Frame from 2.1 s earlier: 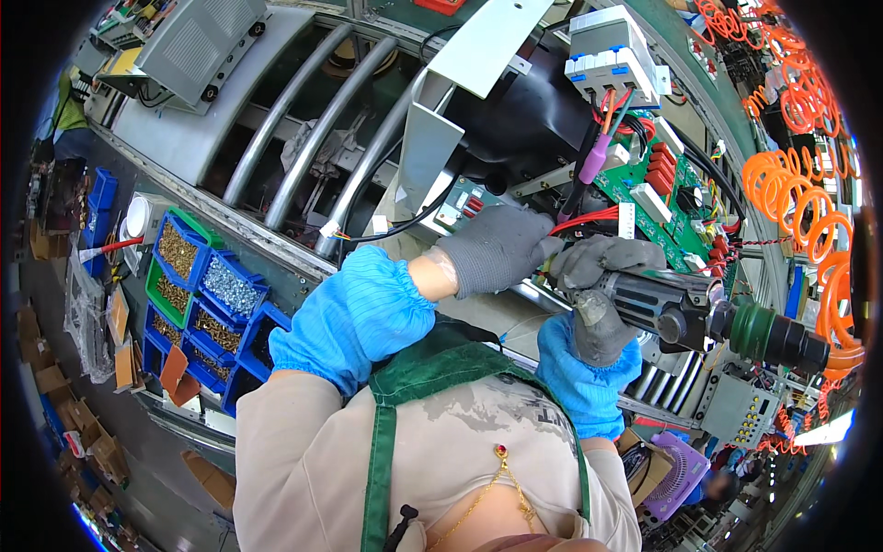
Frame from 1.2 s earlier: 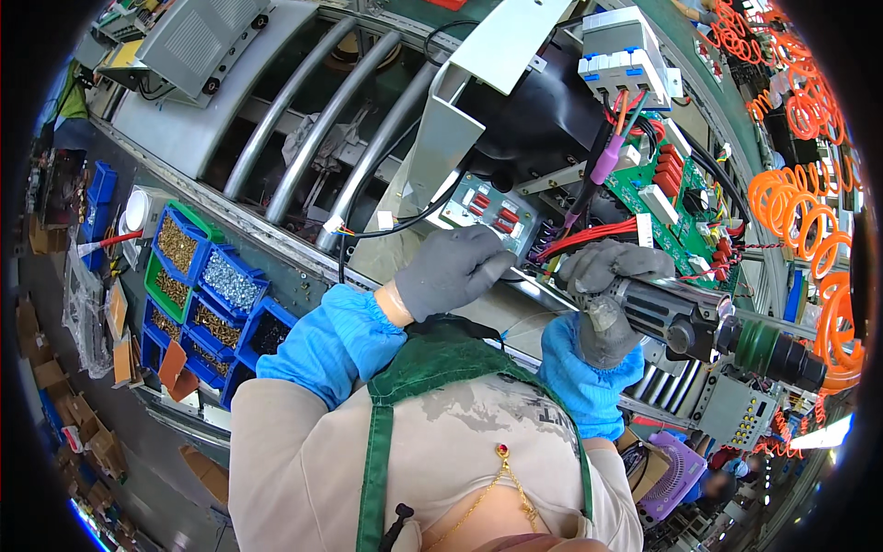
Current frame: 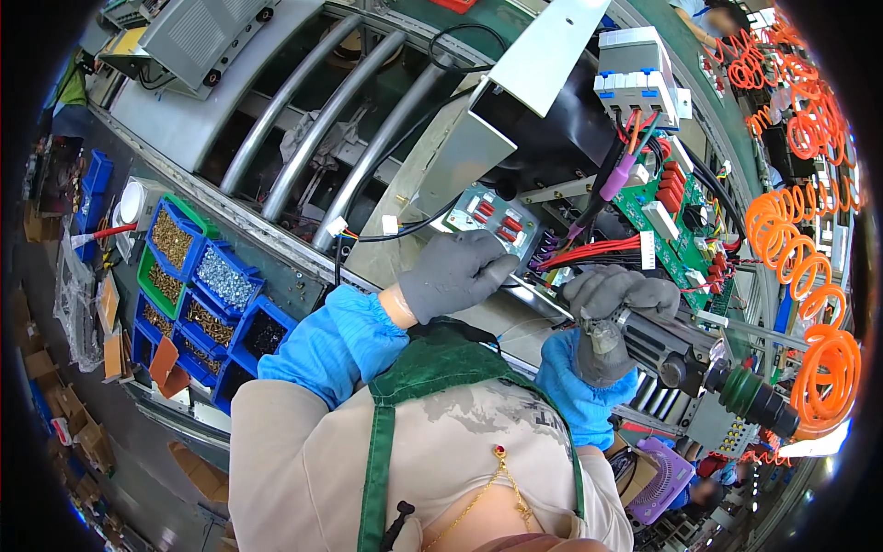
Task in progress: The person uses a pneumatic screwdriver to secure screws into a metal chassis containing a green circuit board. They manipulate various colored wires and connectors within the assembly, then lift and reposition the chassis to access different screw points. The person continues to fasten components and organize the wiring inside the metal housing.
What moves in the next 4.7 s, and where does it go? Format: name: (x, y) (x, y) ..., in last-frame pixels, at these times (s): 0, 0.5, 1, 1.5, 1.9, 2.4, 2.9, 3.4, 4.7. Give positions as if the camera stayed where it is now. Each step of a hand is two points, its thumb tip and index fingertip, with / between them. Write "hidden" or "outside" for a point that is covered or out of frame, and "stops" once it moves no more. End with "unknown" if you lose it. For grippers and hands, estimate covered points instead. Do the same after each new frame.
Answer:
pneumatic screwdriver: (665, 351) (667, 345) (703, 349) (684, 318) (691, 302) (686, 311) (683, 314) (682, 313) (666, 242)
left hand: (507, 265)/(500, 260) (507, 265)/(499, 262) (506, 267)/(496, 264) (508, 271)/(499, 268) (507, 274)/(505, 270) (510, 277)/(504, 270) (509, 275)/(506, 269) (508, 277)/(504, 271) (501, 244)/(482, 251)
right hand: (590, 334)/(638, 296) (600, 334)/(641, 289) (661, 308)/(718, 271) (635, 276)/(690, 245) (647, 258)/(684, 237) (641, 253)/(678, 247) (632, 272)/(681, 251) (633, 265)/(672, 245) (612, 226)/(641, 192)

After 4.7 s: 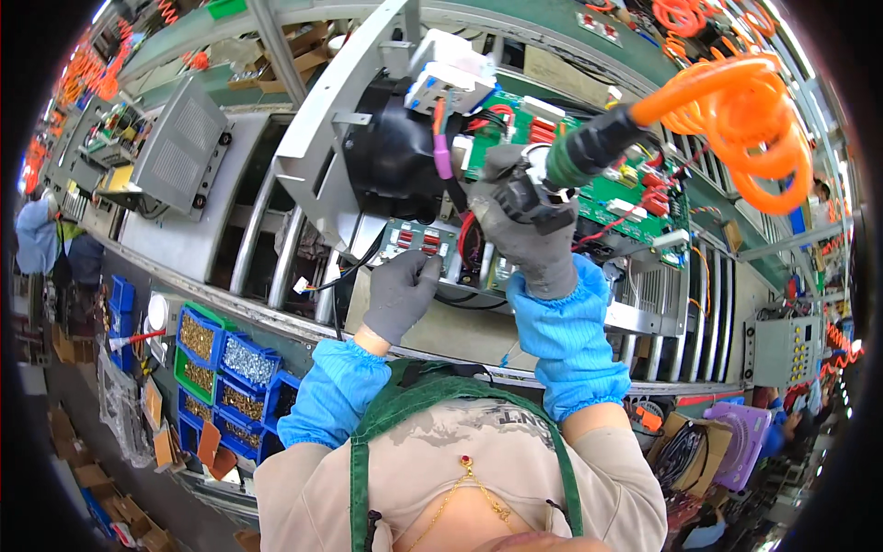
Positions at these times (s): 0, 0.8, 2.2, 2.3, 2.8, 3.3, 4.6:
pneumatic screwdriver: (541, 186) (523, 172) (576, 213) (572, 210) (557, 207) (707, 400) hidden
left hand: (437, 262)/(428, 275) (429, 257)/(420, 268) (450, 275)/(442, 280) (451, 275)/(442, 280) (453, 276)/(442, 284) (432, 269)/(425, 277) (420, 255)/(412, 271)
right hand: (476, 199)/(493, 159) (466, 200)/(485, 146) (509, 208)/(552, 164) (512, 209)/(556, 162) (504, 204)/(549, 158) (691, 409)/(724, 371) (585, 378)/(577, 370)

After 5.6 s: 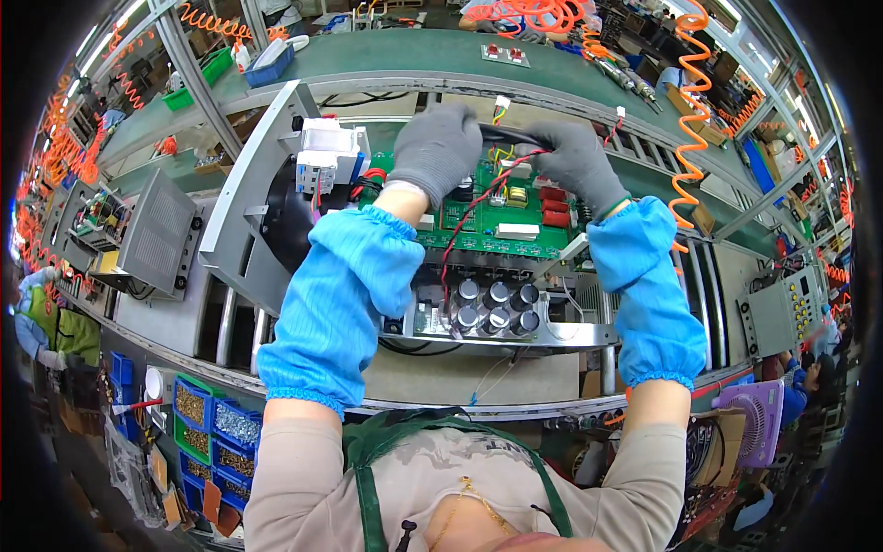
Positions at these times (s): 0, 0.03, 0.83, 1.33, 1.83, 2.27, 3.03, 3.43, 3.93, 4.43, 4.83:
black cable harness with white connector: (499, 132) (496, 129) (456, 120) (419, 76) (436, 82) (410, 132) (440, 171) (440, 172) (416, 189) stops
twisted red wire with white plug: (476, 200) (476, 200) (538, 235) hidden hidden hidden hidden hidden (460, 265) stops
left hand: (474, 126)/(467, 117) (471, 127)/(466, 112) (535, 154)/(535, 79) (495, 89)/(499, 81) (510, 90)/(508, 79) (500, 131)/(497, 109) (559, 180)/(550, 157) (560, 165)/(546, 157) (562, 354)/(574, 329) (533, 277)/(546, 277) (529, 274)/(541, 273)
right hand: (523, 157)/(527, 141) (523, 154)/(527, 140) (532, 112)/(531, 107) (509, 190)/(504, 174) (493, 189)/(492, 176) (585, 189)/(592, 180) (583, 187)/(574, 177) (590, 177)/(596, 166) (593, 184)/(594, 178) (588, 206)/(586, 194) (587, 207)/(585, 196)

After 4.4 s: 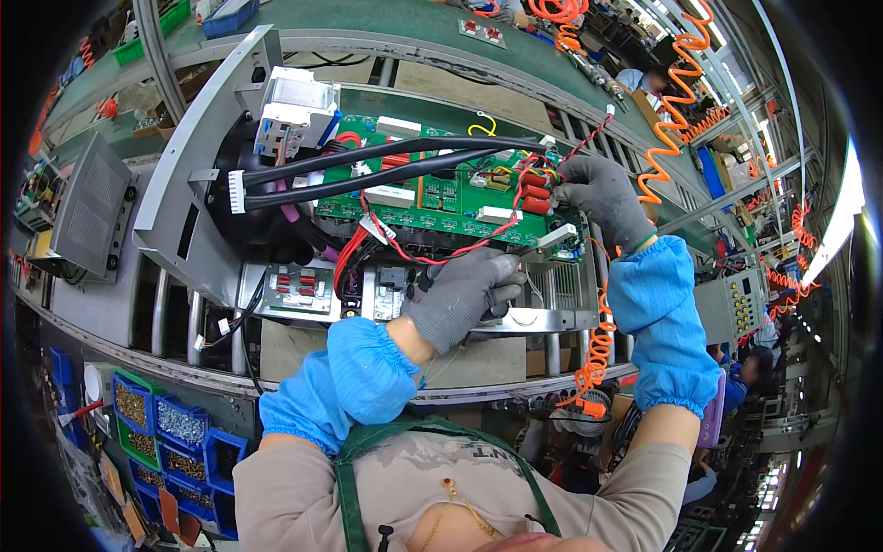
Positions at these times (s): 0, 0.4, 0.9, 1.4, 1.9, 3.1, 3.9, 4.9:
black cable harness with white connector: (396, 159) (396, 159) (396, 159) (396, 159) (396, 159) (439, 172) (489, 156) (536, 228)
left hand: (506, 262)/(516, 263) (501, 259)/(511, 259) (501, 257)/(512, 258) (499, 255)/(514, 256) (499, 254)/(510, 255) (550, 191)/(561, 180) (472, 175)/(471, 135) (184, 233)/(141, 170)
right hand: (560, 194)/(558, 183) (560, 196)/(558, 184) (560, 198)/(559, 186) (559, 199)/(566, 190) (556, 201)/(565, 196) (576, 255)/(572, 235) (618, 285)/(629, 258) (541, 315)/(519, 306)

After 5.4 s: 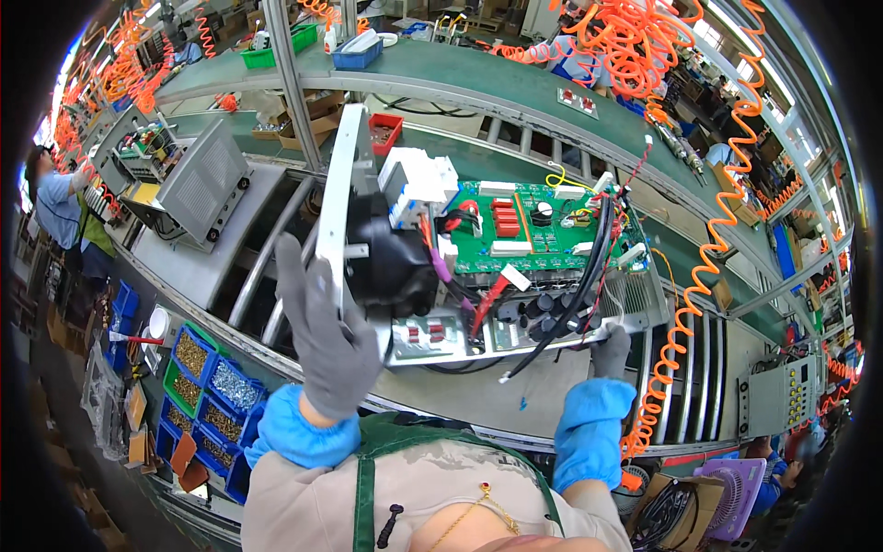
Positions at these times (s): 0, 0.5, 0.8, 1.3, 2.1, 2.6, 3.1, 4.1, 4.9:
metal chassis with green circuit board: (490, 266) (492, 266) (504, 268) (508, 288) (542, 310) (539, 318) stops
white and blue circuit breaker: (417, 186) (417, 186) (417, 186) (417, 186) (417, 186) (560, 311) (684, 387) (577, 408) (592, 422)
black power cable with yellow-green lead: hidden hidden hidden (388, 185) (416, 292) (440, 195) (553, 225) (488, 269) (429, 475)
left hand: (343, 311)/(318, 251) (328, 110)/(363, 125) (323, 141)/(353, 156) (329, 198)/(361, 206) (413, 309)/(431, 287) (442, 222)/(439, 217) (507, 252)/(582, 200) (439, 334)/(471, 271) (385, 247)/(435, 282)
right hand: (600, 330)/(601, 327) (573, 325)/(557, 324) (579, 319)/(566, 315) (619, 375)/(633, 351) (632, 501)/(626, 438) (539, 361)/(563, 286) (661, 416)/(706, 348) (593, 454)/(564, 389) (627, 424)/(596, 403)

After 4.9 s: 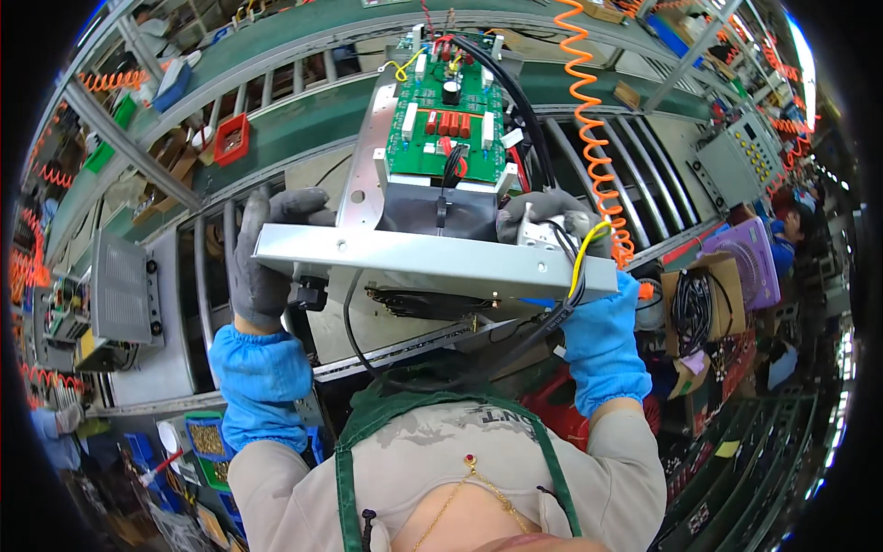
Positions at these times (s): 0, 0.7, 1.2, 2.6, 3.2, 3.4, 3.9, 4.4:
pneumatic screwdriver: hidden hidden hidden hidden (524, 337) (475, 348) (441, 348) (440, 343)
metal chassis with green circuit board: (441, 179) (446, 170) (447, 173) (468, 171) stops
white and blue circuit breaker: (548, 235) (565, 238) (568, 238) (588, 188) hidden hidden hidden hidden
left hand: (250, 197)/(316, 200) (277, 206)/(310, 212) (273, 212)/(309, 215) (354, 260)/(349, 244) (427, 367)/(425, 356) (442, 364)/(439, 355) (350, 386)/(337, 376) (304, 499)/(299, 499)
right hand: (582, 214)/(538, 214) (580, 234)/(538, 203) (574, 212)/(535, 212) (656, 227)/(616, 203) (536, 294)/(504, 299) (522, 317)/(498, 323) (454, 346)/(442, 343) (441, 347)/(434, 337)

